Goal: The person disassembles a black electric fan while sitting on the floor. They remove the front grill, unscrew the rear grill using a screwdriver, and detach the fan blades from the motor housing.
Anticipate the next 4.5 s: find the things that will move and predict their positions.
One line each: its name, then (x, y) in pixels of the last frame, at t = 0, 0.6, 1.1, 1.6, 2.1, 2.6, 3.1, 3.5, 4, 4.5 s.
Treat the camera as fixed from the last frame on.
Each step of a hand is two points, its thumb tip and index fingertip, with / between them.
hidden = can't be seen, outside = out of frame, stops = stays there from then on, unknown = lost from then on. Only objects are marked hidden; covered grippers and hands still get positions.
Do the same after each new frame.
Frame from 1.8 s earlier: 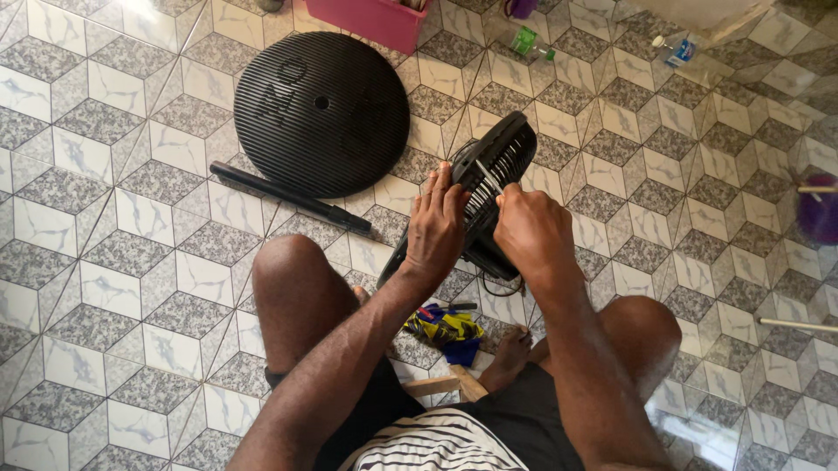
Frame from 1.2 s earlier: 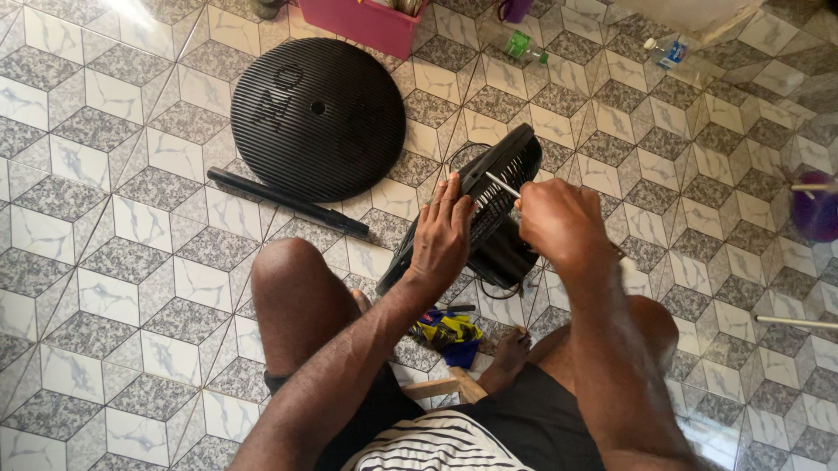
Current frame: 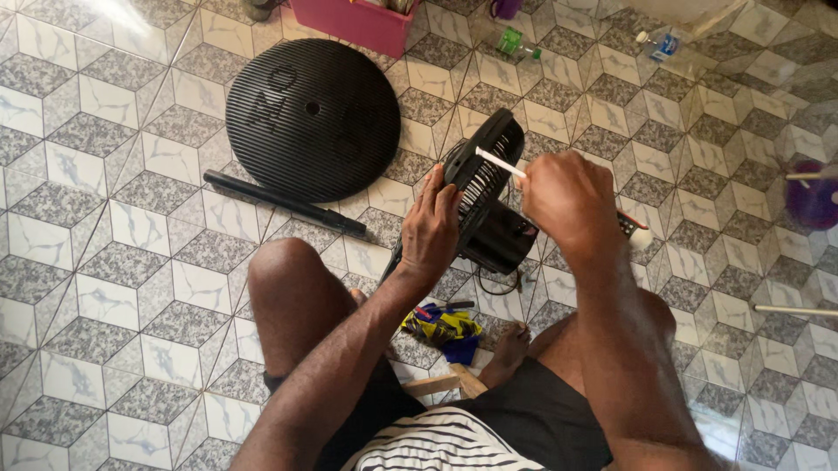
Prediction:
black fan head with grill: (474, 203) (470, 198) (470, 198) (475, 200) (476, 201) (472, 205) (475, 208) (479, 214) (472, 225) (461, 232)
screwdriver with red and white handle: (563, 196) (508, 198) (509, 201) (547, 190) (579, 170) (566, 126) (565, 145) (548, 157) (546, 177) (533, 164)
left hand: (459, 198)/(449, 188) (455, 195)/(448, 185) (455, 197)/(447, 185) (458, 201)/(447, 190) (463, 205)/(454, 192) (457, 203)/(456, 182) (463, 204)/(467, 167) (472, 196)/(467, 167) (484, 199)/(475, 183) (491, 209)/(483, 192)
right hand: (529, 186)/(537, 198) (482, 182)/(492, 181) (479, 186)/(494, 182) (524, 173)/(520, 179) (521, 164)/(532, 169) (516, 150)/(524, 141) (516, 159)/(521, 151) (501, 154)/(507, 153) (508, 175)/(514, 174) (502, 182)/(499, 169)

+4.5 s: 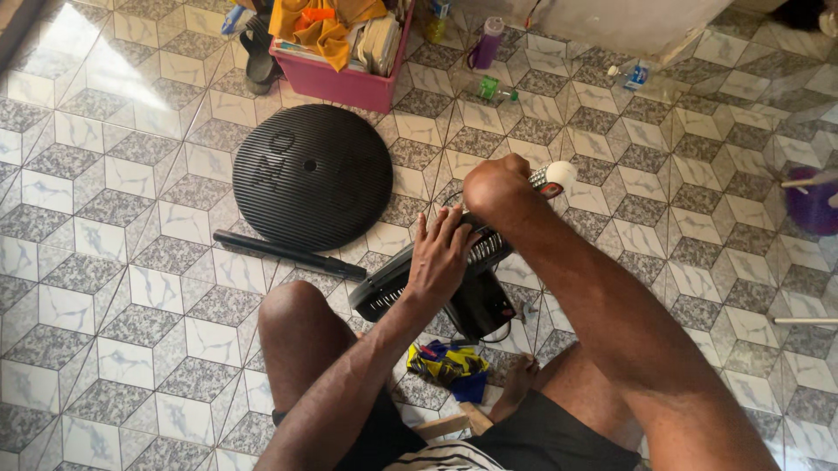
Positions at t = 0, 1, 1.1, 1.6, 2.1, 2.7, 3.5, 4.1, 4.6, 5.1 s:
black fan head with grill: (452, 266) (444, 243) (442, 244) (430, 247) (426, 251) (420, 250) stops
screwdriver with red and white handle: (516, 191) (530, 230) (523, 235) (498, 223) (490, 220) (496, 231) (486, 298) (483, 290) (510, 296) (534, 287)
left hand: (477, 240)/(467, 225) (448, 217)/(440, 207) (447, 216)/(439, 207) (427, 213)/(427, 206) (443, 225)/(440, 210) (443, 221)/(420, 202) (416, 209)/(395, 203) stops
right hand: (488, 211)/(485, 199) (503, 198)/(503, 200) (501, 204)/(503, 205) (463, 202)/(471, 193) (454, 204)/(459, 204) (484, 209)/(481, 218) (477, 269)/(481, 245) (475, 258)/(480, 237) (489, 254)/(485, 239) (500, 250)/(489, 242)

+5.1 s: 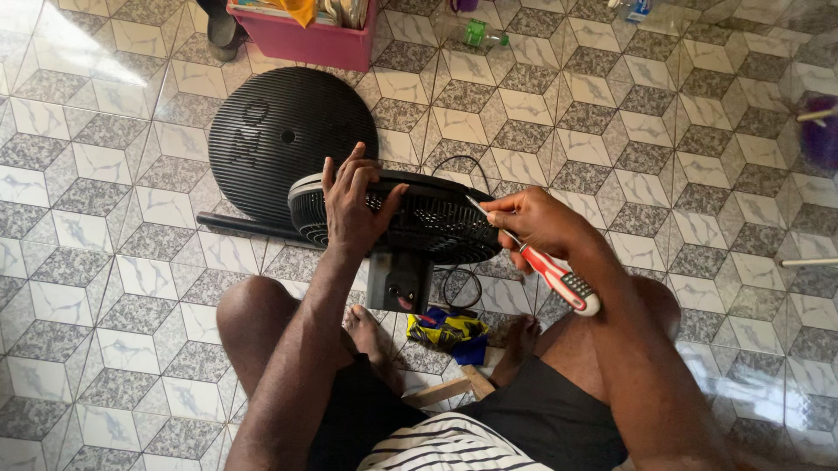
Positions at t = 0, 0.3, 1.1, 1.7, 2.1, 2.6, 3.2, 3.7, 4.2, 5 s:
black fan head with grill: (402, 222) (402, 222) (400, 220) (401, 224) (400, 223) (391, 219) (387, 220) (389, 217) (389, 219) (419, 195)
screwdriver with red and white handle: (530, 255) (533, 249) (469, 230) (466, 227) (496, 224) (513, 228) (506, 225) (508, 215) (504, 217) (514, 181)
left hand: (401, 184)/(378, 179) (401, 181)/(378, 178) (404, 179)/(380, 174) (431, 197)/(418, 178) (424, 189)/(408, 178) (399, 183)/(381, 175) (380, 187)/(366, 179) (385, 178)/(369, 171) (376, 185)/(363, 180) (376, 176)/(363, 174)
right hand: (491, 219)/(481, 210) (494, 214)/(481, 208) (442, 197)/(448, 185) (443, 191)/(445, 183) (472, 190)/(471, 176) (489, 209)/(492, 192) (481, 203)/(482, 187) (484, 192)/(478, 176) (476, 197)/(474, 183) (482, 160)/(482, 142)

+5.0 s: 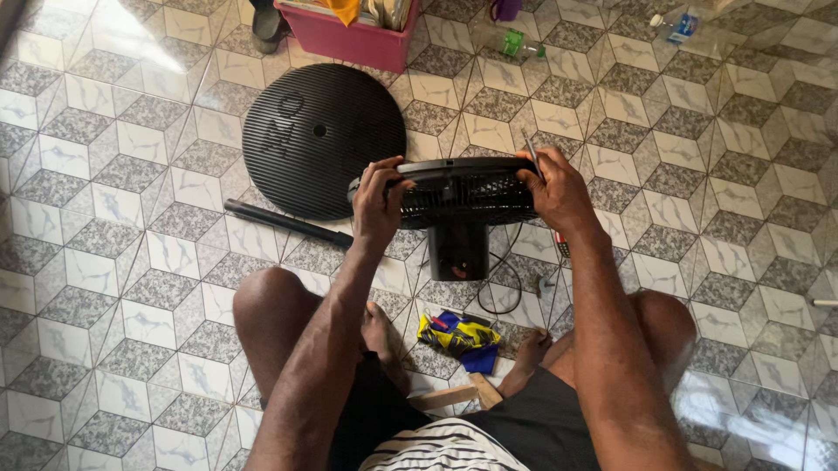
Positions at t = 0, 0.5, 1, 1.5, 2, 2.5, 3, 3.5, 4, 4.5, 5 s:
black fan head with grill: (450, 200) (451, 192) (453, 183) (464, 179) (470, 173) (476, 172) (481, 173) (488, 175) (484, 174) (475, 161) (465, 163)
screwdriver with red and white handle: (547, 196) (548, 185) (547, 177) (564, 209) (521, 275) (509, 311) (521, 274) (522, 285) stops
left hand: (411, 178)/(399, 175) (445, 199)/(403, 153) (442, 202)/(404, 139) (446, 195)/(414, 131) (449, 192)/(416, 129) (450, 193)/(420, 132) (449, 197)/(418, 137) (449, 197)/(421, 137) (449, 197)/(419, 138) (467, 187)/(412, 144) (456, 207)/(409, 175)
right hand: (518, 172)/(518, 155) (520, 161)/(521, 147) (519, 152)/(524, 133) (589, 167)/(585, 150) (546, 252)/(531, 255) (519, 280)/(521, 289) (529, 246)/(529, 251) (528, 255)/(528, 254) (532, 239)/(532, 244) (502, 178)/(509, 172) (431, 155)/(492, 122)

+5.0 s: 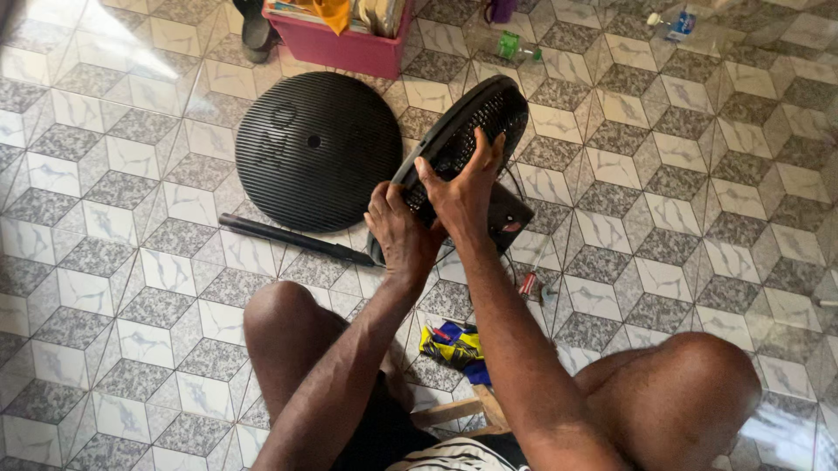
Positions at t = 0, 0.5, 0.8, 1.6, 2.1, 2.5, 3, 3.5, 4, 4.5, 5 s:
black fan head with grill: (454, 170) (454, 180) (454, 191) (452, 208) (446, 211) (446, 210) (447, 214) (455, 218) (463, 219) (469, 228) (471, 229)
left hand: (447, 215)/(396, 185) (426, 235)/(412, 224) (429, 189)/(403, 178) (438, 179)/(423, 160) (426, 168)/(407, 139) (424, 171)/(407, 139) (428, 179)/(424, 147) (445, 197)/(445, 164) (459, 215)/(458, 178) (476, 239)/(476, 223) (474, 240)/(472, 227)
right hand: (419, 163)/(480, 127) (432, 194)/(466, 139) (437, 220)/(463, 162) (439, 256)/(460, 194) (432, 265)/(454, 202) (436, 266)/(457, 204) (443, 273)/(460, 207) (473, 213)/(481, 212) (472, 176)/(503, 161) (476, 166)/(511, 157) (488, 181)/(497, 181)

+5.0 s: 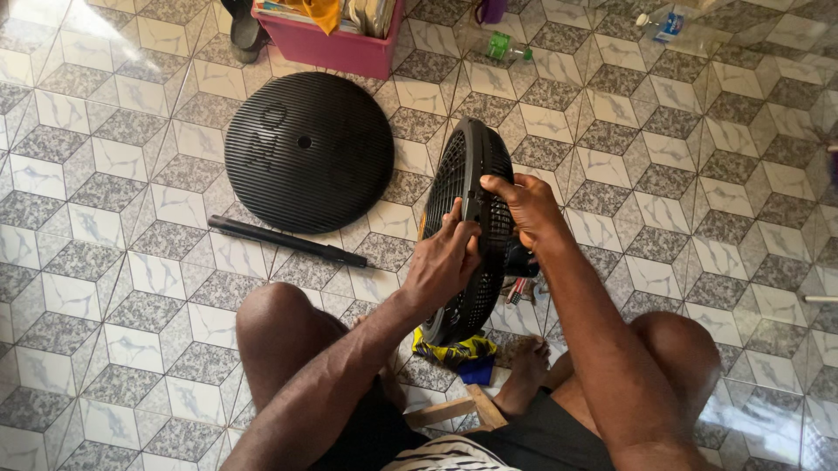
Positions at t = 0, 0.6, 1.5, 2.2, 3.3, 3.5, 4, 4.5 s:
black fan head with grill: (470, 230) (470, 194) (452, 216) (448, 216) (449, 219) (450, 221) (454, 222) (459, 221)
left hand: (474, 241)/(472, 229) (463, 251)/(449, 214) (448, 182)/(423, 174) (433, 177)/(413, 155) (437, 193)/(422, 165) (441, 195)/(424, 165) (452, 205)/(438, 173) (457, 217)/(443, 180)
right hand: (487, 183)/(494, 183) (481, 197)/(493, 190) (449, 248)/(461, 229) (444, 247)/(467, 217) (459, 191)/(486, 174) (456, 194)/(469, 181) (465, 196)/(473, 202) (471, 208)/(474, 201)

